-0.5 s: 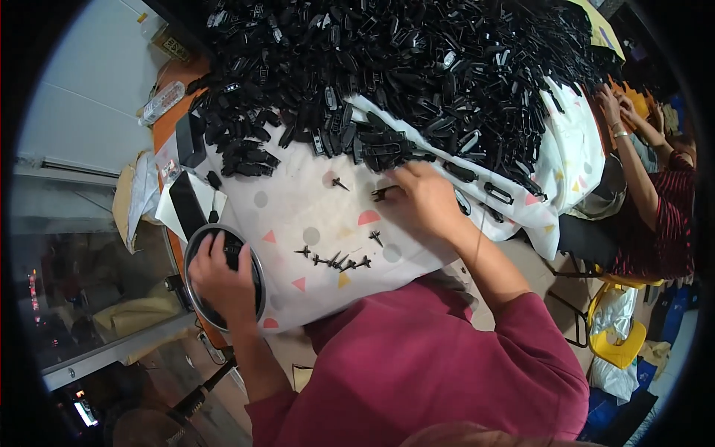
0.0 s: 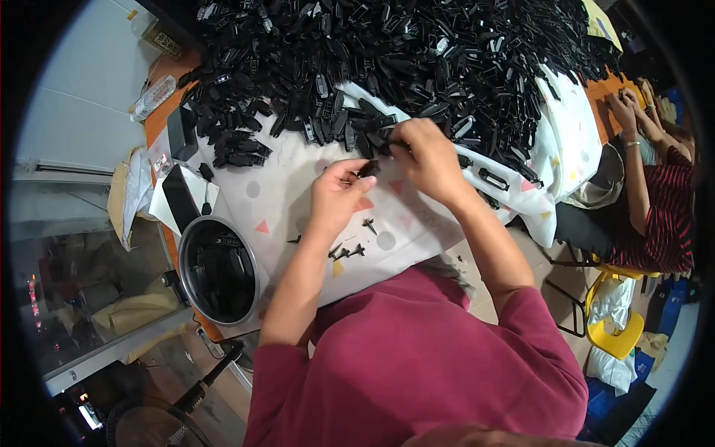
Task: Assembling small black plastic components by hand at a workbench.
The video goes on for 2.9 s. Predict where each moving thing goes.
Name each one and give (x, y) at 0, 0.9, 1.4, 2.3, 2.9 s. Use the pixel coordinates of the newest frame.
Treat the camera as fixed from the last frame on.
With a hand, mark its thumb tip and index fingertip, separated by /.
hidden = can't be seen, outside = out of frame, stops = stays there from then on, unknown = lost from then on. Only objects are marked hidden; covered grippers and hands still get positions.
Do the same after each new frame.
black plastic clip frame: (366, 170) (364, 186) (371, 202) (341, 177) (332, 192)
black plastic clip cover: (395, 145) (378, 184) (375, 195) (341, 176) (331, 190)
black plastic clip frame: hidden hidden hidden (387, 164) (383, 182)
left hand: (374, 184)/(370, 168) (362, 192)/(362, 170) (355, 191)/(362, 181) (360, 165)/(358, 161) (365, 190)/(357, 171)
right hand: (398, 147)/(401, 137) (384, 178)/(388, 179) (377, 213)/(378, 194) (390, 166)/(394, 155) (392, 191)/(382, 167)

